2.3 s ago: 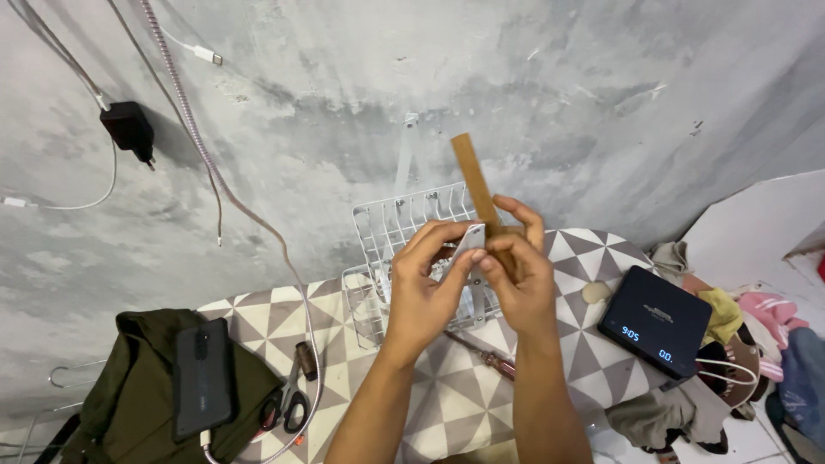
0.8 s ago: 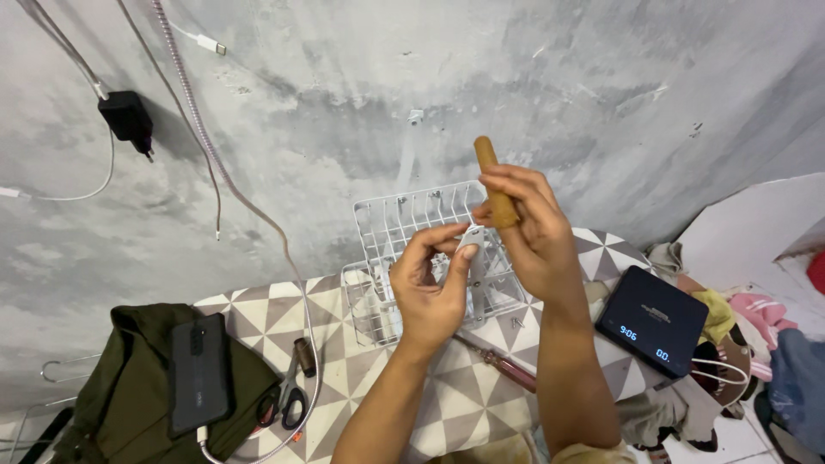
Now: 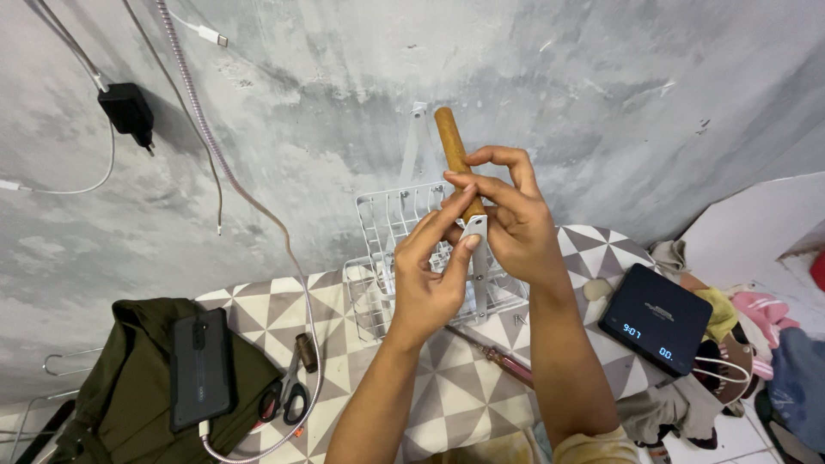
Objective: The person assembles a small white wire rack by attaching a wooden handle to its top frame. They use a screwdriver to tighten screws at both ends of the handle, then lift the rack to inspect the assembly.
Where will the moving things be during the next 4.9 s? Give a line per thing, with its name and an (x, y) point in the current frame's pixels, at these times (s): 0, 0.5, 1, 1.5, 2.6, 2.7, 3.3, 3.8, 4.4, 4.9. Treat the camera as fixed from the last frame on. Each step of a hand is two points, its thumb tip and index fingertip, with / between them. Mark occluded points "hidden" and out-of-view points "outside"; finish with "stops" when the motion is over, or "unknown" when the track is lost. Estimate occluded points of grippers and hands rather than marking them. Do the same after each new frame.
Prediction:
small silver screw: hidden hidden hidden hidden hidden hidden (497, 239) (486, 226) (508, 223) (495, 226)
right hand: (482, 214)/(451, 177) (481, 218)/(453, 180) (488, 218)/(458, 179) (490, 220)/(476, 171) (530, 325)/(534, 317) (534, 319)/(538, 309) (495, 241)/(514, 242) (483, 228)/(493, 231) (513, 226)/(527, 218) (499, 230)/(511, 224)

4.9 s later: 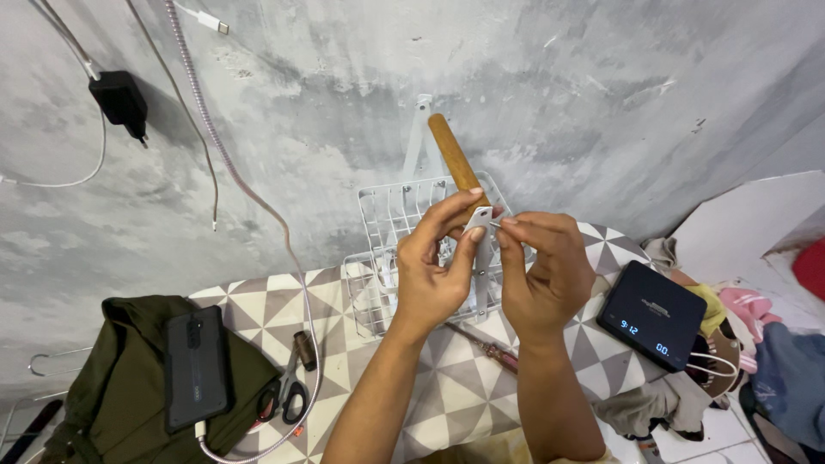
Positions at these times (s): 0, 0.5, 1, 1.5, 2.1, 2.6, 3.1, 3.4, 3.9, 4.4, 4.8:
left hand: (481, 229)/(478, 191) (481, 231)/(480, 193) (479, 232)/(479, 194) (478, 237)/(481, 195) (484, 239)/(485, 198) (491, 237)/(495, 201) stops
right hand: (500, 228)/(513, 222) (493, 225)/(507, 222) (488, 223)/(498, 221) (487, 226)/(500, 221) (491, 226)/(507, 225) (505, 234)/(503, 234) (510, 236)/(525, 241) (504, 234)/(521, 239) (500, 230)/(515, 235) (500, 230)/(510, 226) (493, 232)/(511, 225)

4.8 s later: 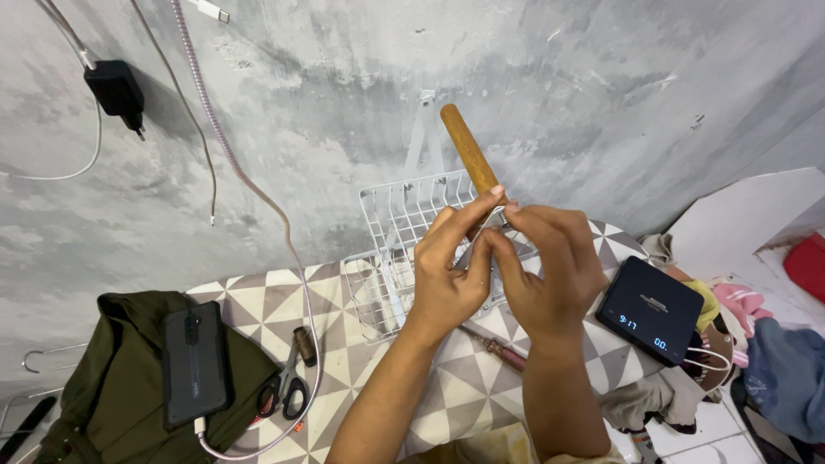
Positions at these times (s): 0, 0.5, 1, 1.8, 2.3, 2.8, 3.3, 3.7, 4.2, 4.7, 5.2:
right hand: (493, 224)/(512, 218) (502, 221)/(518, 217) (507, 219)/(515, 215) (504, 221)/(517, 215) (503, 220)/(524, 222) (507, 223)/(512, 216) (506, 227)/(518, 219) (527, 232)/(530, 228) (513, 228)/(526, 218) (497, 227)/(527, 215) (498, 225)/(526, 217)

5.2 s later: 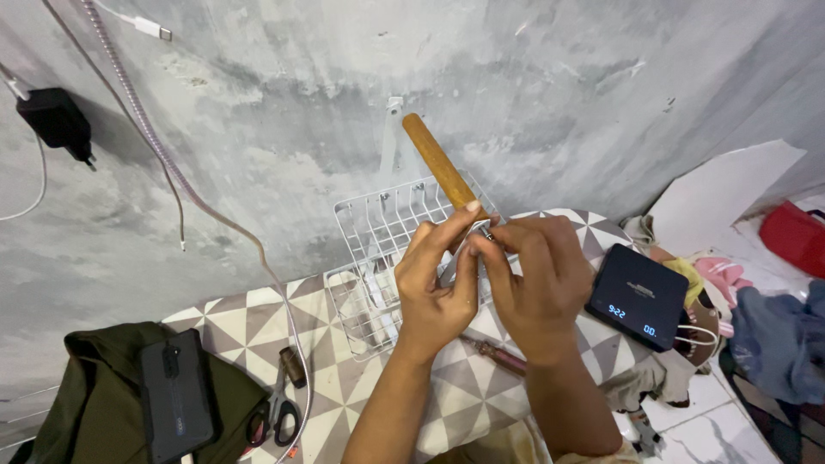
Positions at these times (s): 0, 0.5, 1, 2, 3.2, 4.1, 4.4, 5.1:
small silver screw: (487, 235) (503, 231) (491, 228) (500, 229) (501, 226) (504, 227) (503, 225) (499, 221)
red-handled screwdriver: (485, 348) (490, 348) (537, 356) (591, 324) (588, 320) (584, 325) (592, 314) (581, 316)
left hand: (475, 243)/(471, 203) (482, 237)/(480, 198) (482, 237)/(478, 198) (493, 239)/(487, 202) (490, 234)/(485, 200) (493, 237)/(491, 200) (492, 236)/(491, 200) (491, 233)/(486, 195)
right hand: (473, 234)/(500, 224) (499, 386)/(498, 353) (572, 378)/(558, 355) (615, 373)/(648, 343) (615, 393)/(655, 363) (596, 388)/(626, 375) (626, 379)/(667, 336) (595, 385)/(640, 340)

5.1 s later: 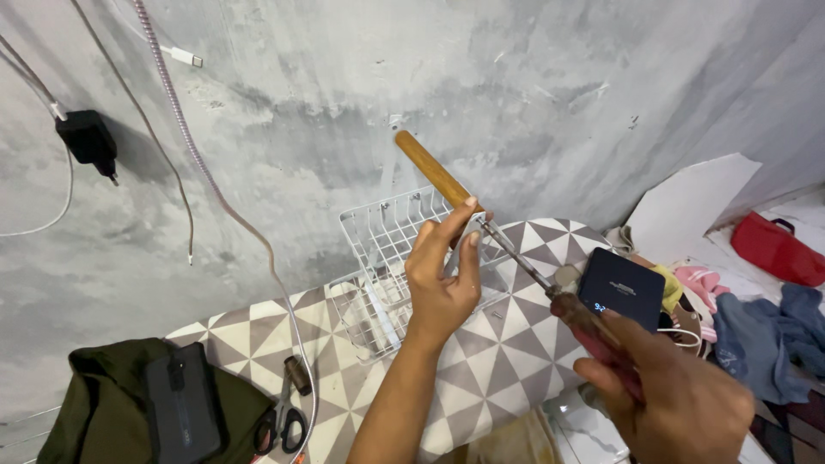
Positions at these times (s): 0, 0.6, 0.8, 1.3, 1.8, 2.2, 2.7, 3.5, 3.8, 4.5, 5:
wooden handle rod: (436, 171) (463, 173) (458, 171) (457, 179) (448, 171) (451, 169) (451, 184) (431, 171) (435, 170) (425, 177) (418, 178)
small silver screw: (483, 222) (515, 217) (514, 215) (502, 212) (498, 220) (497, 220) (491, 216) (486, 224) (485, 227) (483, 228) (478, 228)
red-handled screwdriver: (559, 299) (596, 286) (597, 283) (581, 281) (579, 288) (569, 293) (580, 281) (623, 251) (521, 182) (476, 168) (478, 169)
left hand: (477, 231)/(471, 197) (504, 229)/(501, 195) (501, 226)/(501, 195) (498, 226)/(497, 188) (493, 227)/(495, 196) (494, 228)/(496, 197) (482, 227)/(437, 172) (450, 190)/(448, 163) (451, 188)/(454, 160) (449, 196)/(457, 189) (445, 197)/(457, 199)
right hand: (576, 361)/(611, 317) (623, 336)/(661, 306) (625, 329)/(665, 295) (618, 334)/(646, 310) (619, 343)/(636, 314) (600, 345)/(627, 315) (619, 322)/(638, 288) (635, 310)/(638, 284) (513, 243)/(514, 227) (485, 231)/(491, 221) (480, 231)/(492, 215)

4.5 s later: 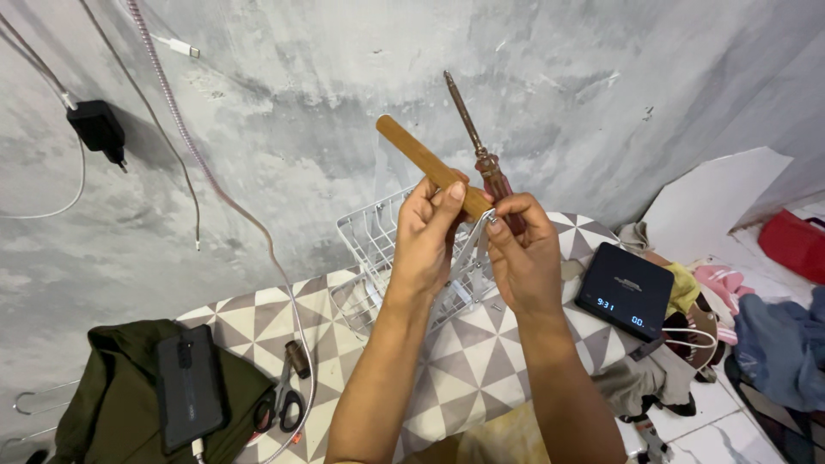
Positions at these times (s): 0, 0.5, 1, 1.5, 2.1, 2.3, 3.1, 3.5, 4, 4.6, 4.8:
red-handled screwdriver: (485, 157) (487, 159) (567, 202) (587, 283) (580, 288) (583, 288) (586, 280) (580, 280) (593, 276) stops
right hand: (493, 221)/(499, 211) (488, 221)/(500, 205) (588, 255)/(587, 239) (644, 322)/(642, 302) (619, 339)/(640, 321) (625, 330)/(650, 306) (627, 319)/(637, 292) (619, 330)/(619, 309) (625, 324)/(665, 284) (646, 291)/(625, 281) (618, 319)/(653, 278)

